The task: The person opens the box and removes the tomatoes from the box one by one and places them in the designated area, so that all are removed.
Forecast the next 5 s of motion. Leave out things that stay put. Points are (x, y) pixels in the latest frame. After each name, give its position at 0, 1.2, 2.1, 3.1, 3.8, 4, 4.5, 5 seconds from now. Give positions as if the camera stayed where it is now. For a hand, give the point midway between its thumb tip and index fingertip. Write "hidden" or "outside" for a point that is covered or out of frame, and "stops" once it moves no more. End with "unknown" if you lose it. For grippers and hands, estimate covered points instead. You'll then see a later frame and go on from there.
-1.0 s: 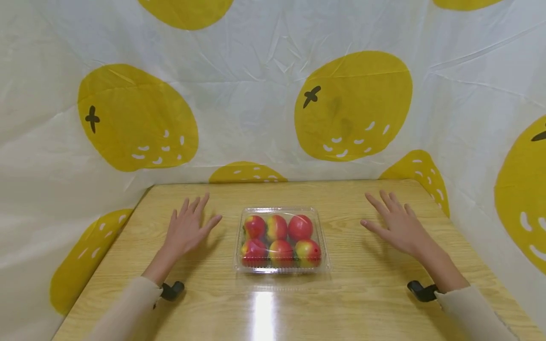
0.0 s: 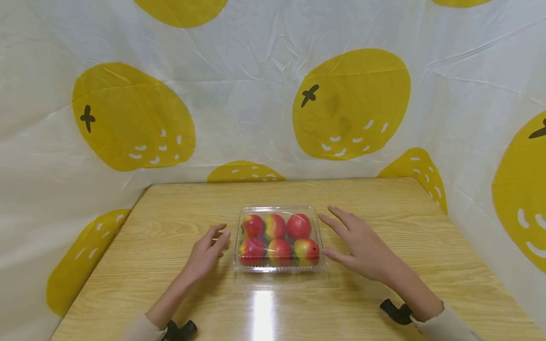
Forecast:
left hand: (233, 229) (241, 246) (242, 241) (243, 245) stops
right hand: (326, 235) (286, 261) stops

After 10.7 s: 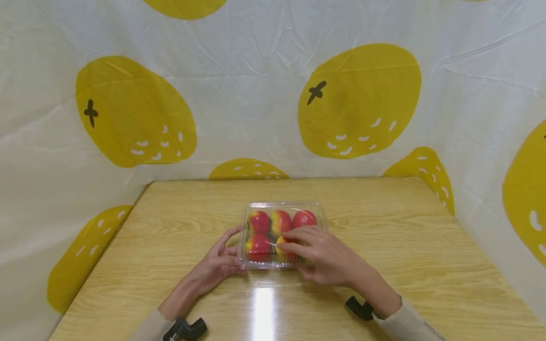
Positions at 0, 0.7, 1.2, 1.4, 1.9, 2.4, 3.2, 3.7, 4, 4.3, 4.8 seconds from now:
right hand: (293, 259) (300, 258) (302, 258) (303, 257) (305, 256) (304, 255) (302, 252) stops

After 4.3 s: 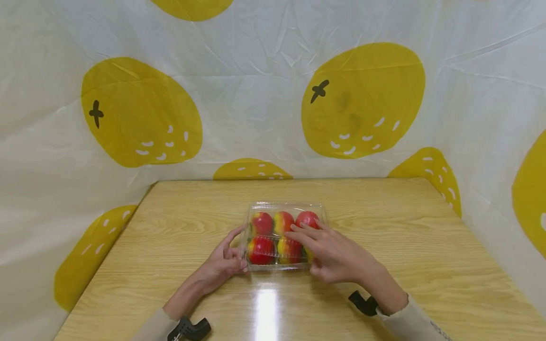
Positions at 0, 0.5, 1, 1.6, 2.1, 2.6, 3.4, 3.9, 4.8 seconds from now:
right hand: (306, 249) (307, 249) (307, 248) (308, 247) (306, 251) (307, 254) (313, 249) (313, 250) (321, 237)

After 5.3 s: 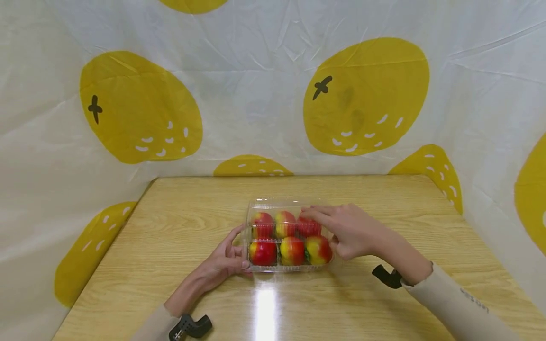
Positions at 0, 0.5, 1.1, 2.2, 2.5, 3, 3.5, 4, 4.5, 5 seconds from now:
right hand: (322, 226) (325, 214) (329, 190) (336, 163) (334, 164) (330, 171) (330, 177) (328, 182) (327, 185) (325, 188)

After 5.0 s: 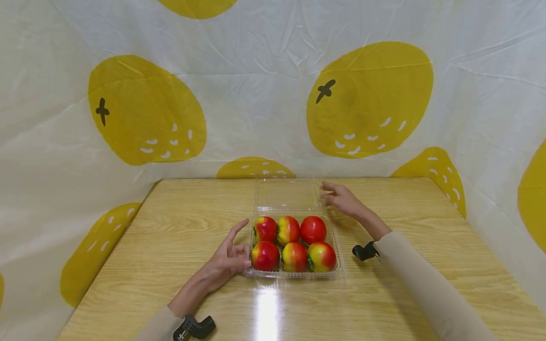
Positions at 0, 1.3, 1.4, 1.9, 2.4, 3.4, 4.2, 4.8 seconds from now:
right hand: (328, 190) (329, 191) (329, 190) (323, 206) (318, 229) (319, 233) (319, 231) (318, 228)

